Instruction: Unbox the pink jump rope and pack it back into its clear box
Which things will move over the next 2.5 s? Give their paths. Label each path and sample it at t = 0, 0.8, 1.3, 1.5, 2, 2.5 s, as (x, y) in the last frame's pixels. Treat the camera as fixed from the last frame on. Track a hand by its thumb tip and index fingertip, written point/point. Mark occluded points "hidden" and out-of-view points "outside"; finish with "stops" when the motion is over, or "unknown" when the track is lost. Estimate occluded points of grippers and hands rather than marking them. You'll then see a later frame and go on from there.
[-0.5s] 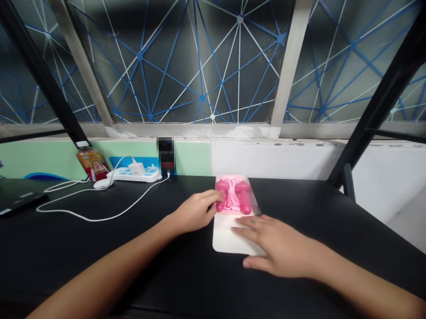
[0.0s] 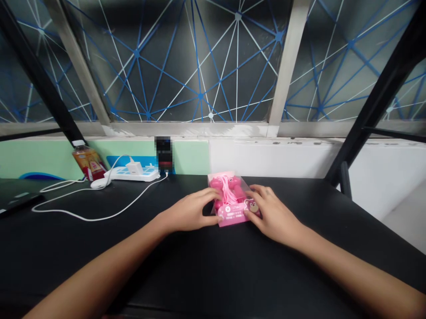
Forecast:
left hand: (222, 219)/(225, 203) (213, 208)/(217, 203) (210, 217)/(218, 209) (213, 212)/(218, 207) (213, 212)/(218, 207) (217, 217)/(219, 210)
right hand: (249, 211)/(244, 195) (250, 209)/(248, 204) (255, 225)/(248, 211) (253, 213)/(247, 206) (248, 224)/(243, 220) (250, 213)/(244, 214)

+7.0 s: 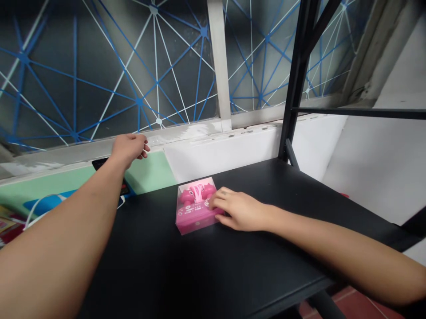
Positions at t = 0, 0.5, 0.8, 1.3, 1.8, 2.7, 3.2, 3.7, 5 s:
pink jump rope: (197, 196) (195, 198) (194, 197) (182, 204) (165, 219) (149, 265) (162, 265) (163, 266) (160, 261)
clear plastic box: (198, 206) (196, 206) (195, 207) (186, 213) (171, 220) (170, 197) (166, 201) stops
pink and white cardboard insert: (198, 214) (197, 214) (196, 215) (191, 220) (183, 231) (171, 293) (176, 293) (182, 293) (180, 294)
left hand: (146, 141)/(146, 146) (163, 163)/(160, 166) (185, 201)/(182, 195) (170, 236)/(175, 219) (156, 239)/(165, 226) (157, 204)/(161, 197) (156, 251)/(160, 238) (154, 254)/(157, 244) (153, 225)/(156, 220)
right hand: (219, 218)/(213, 213) (218, 218)/(211, 213) (212, 219)/(207, 213) (210, 223)/(196, 216) (194, 241)/(185, 225) outside (184, 244)/(186, 227) (185, 238)/(181, 227) (177, 288)/(155, 282)

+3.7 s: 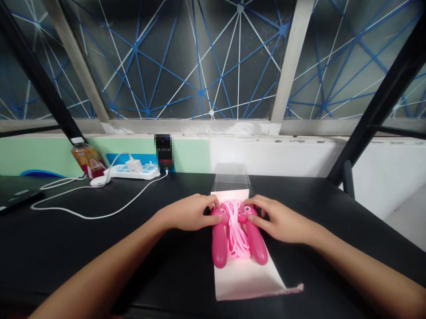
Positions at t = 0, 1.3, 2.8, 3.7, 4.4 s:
pink jump rope: (237, 230) (234, 225) (231, 232) (235, 205) (237, 195)
clear plastic box: (232, 178) (231, 178) (229, 187) (233, 185) (238, 189)
pink and white cardboard insert: (242, 261) (238, 261) (236, 275) (235, 237) (236, 220)
left hand: (223, 218)/(220, 212) (219, 195)/(218, 192) (213, 198)/(221, 189) (216, 200)/(225, 192) (220, 204)/(231, 202)
right hand: (250, 216)/(243, 206) (241, 254)/(222, 241) (238, 266)/(222, 252) (237, 253)/(229, 240) (237, 262)/(228, 238)

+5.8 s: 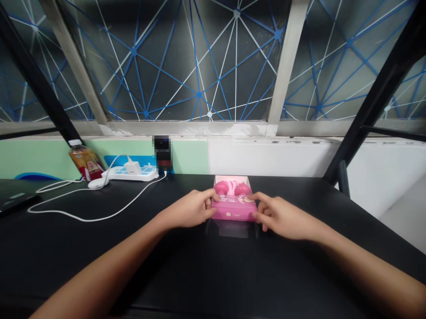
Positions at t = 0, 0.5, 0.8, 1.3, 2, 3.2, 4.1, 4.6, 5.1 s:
pink jump rope: (232, 190) (232, 190) (231, 189) (231, 188) (231, 188) (230, 190) (232, 197) (234, 202) (235, 233)
clear plastic box: (234, 198) (234, 199) (232, 198) (231, 197) (231, 198) (232, 199) (232, 194) (234, 192) (232, 181)
pink and white cardboard insert: (234, 206) (234, 206) (232, 205) (231, 204) (231, 205) (233, 207) (236, 220) (234, 229) (237, 270)
left hand: (216, 210)/(218, 206) (218, 211)/(219, 205) (218, 211)/(219, 205) (218, 211)/(219, 206) (223, 212)/(218, 206) (210, 211)/(221, 206) (219, 209)/(222, 206) (219, 200)/(222, 198) (219, 191)/(221, 185)
right hand: (256, 215)/(247, 203) (253, 213)/(247, 203) (253, 218)/(248, 221) (251, 234)/(246, 220) (251, 211)/(242, 206) (258, 214)/(242, 208) (254, 232)/(242, 202) (256, 266)/(249, 277) (273, 311)/(251, 309)

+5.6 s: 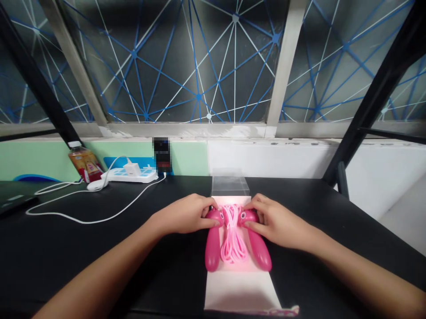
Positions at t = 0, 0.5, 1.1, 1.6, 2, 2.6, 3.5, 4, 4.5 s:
pink jump rope: (234, 235) (233, 231) (231, 227) (232, 219) (231, 229) (230, 219) (231, 202) (228, 195) (228, 192)
clear plastic box: (230, 183) (230, 183) (230, 183) (229, 182) (228, 183) (226, 185) (231, 193) (228, 195) (229, 198)
pink and white cardboard insert: (237, 269) (237, 265) (234, 264) (235, 250) (234, 265) (235, 251) (232, 228) (230, 211) (231, 206)
left hand: (220, 223)/(217, 216) (219, 221)/(217, 213) (222, 219)/(219, 207) (214, 195)/(219, 186) (213, 199)/(216, 191) (209, 200)/(216, 197) (213, 207)/(225, 205) (215, 204)/(221, 207) (214, 213)/(222, 202)
right hand: (247, 222)/(243, 213) (246, 220)/(247, 214) (237, 260)/(220, 243) (240, 246)/(221, 233) (237, 261)/(220, 247) (241, 244)/(221, 233) (233, 279)/(223, 250) (249, 227)/(236, 211) (248, 215)/(243, 197)

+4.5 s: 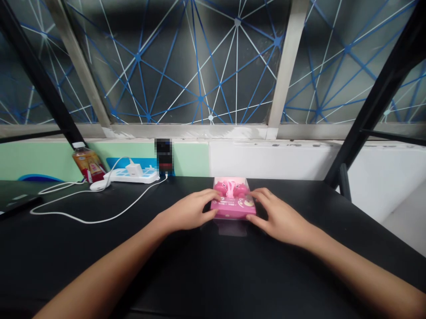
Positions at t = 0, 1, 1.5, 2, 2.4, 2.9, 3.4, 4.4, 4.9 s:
pink and white cardboard insert: (234, 206) (231, 204) (231, 205) (233, 206) (234, 206) (231, 205) (233, 209) (233, 221) (234, 225)
left hand: (217, 213)/(225, 202) (216, 210)/(220, 206) (217, 210)/(221, 205) (221, 213)/(220, 208) (219, 213)/(224, 206) (218, 210)/(222, 206) (211, 211)/(222, 205) (219, 210)/(224, 205) (221, 200)/(224, 197)
right hand: (251, 215)/(245, 197) (253, 213)/(246, 210) (247, 232)/(245, 220) (251, 215)/(243, 211) (252, 216)/(242, 210) (252, 216)/(240, 207) (255, 214)/(242, 206) (252, 238)/(238, 213) (256, 260)/(236, 264)

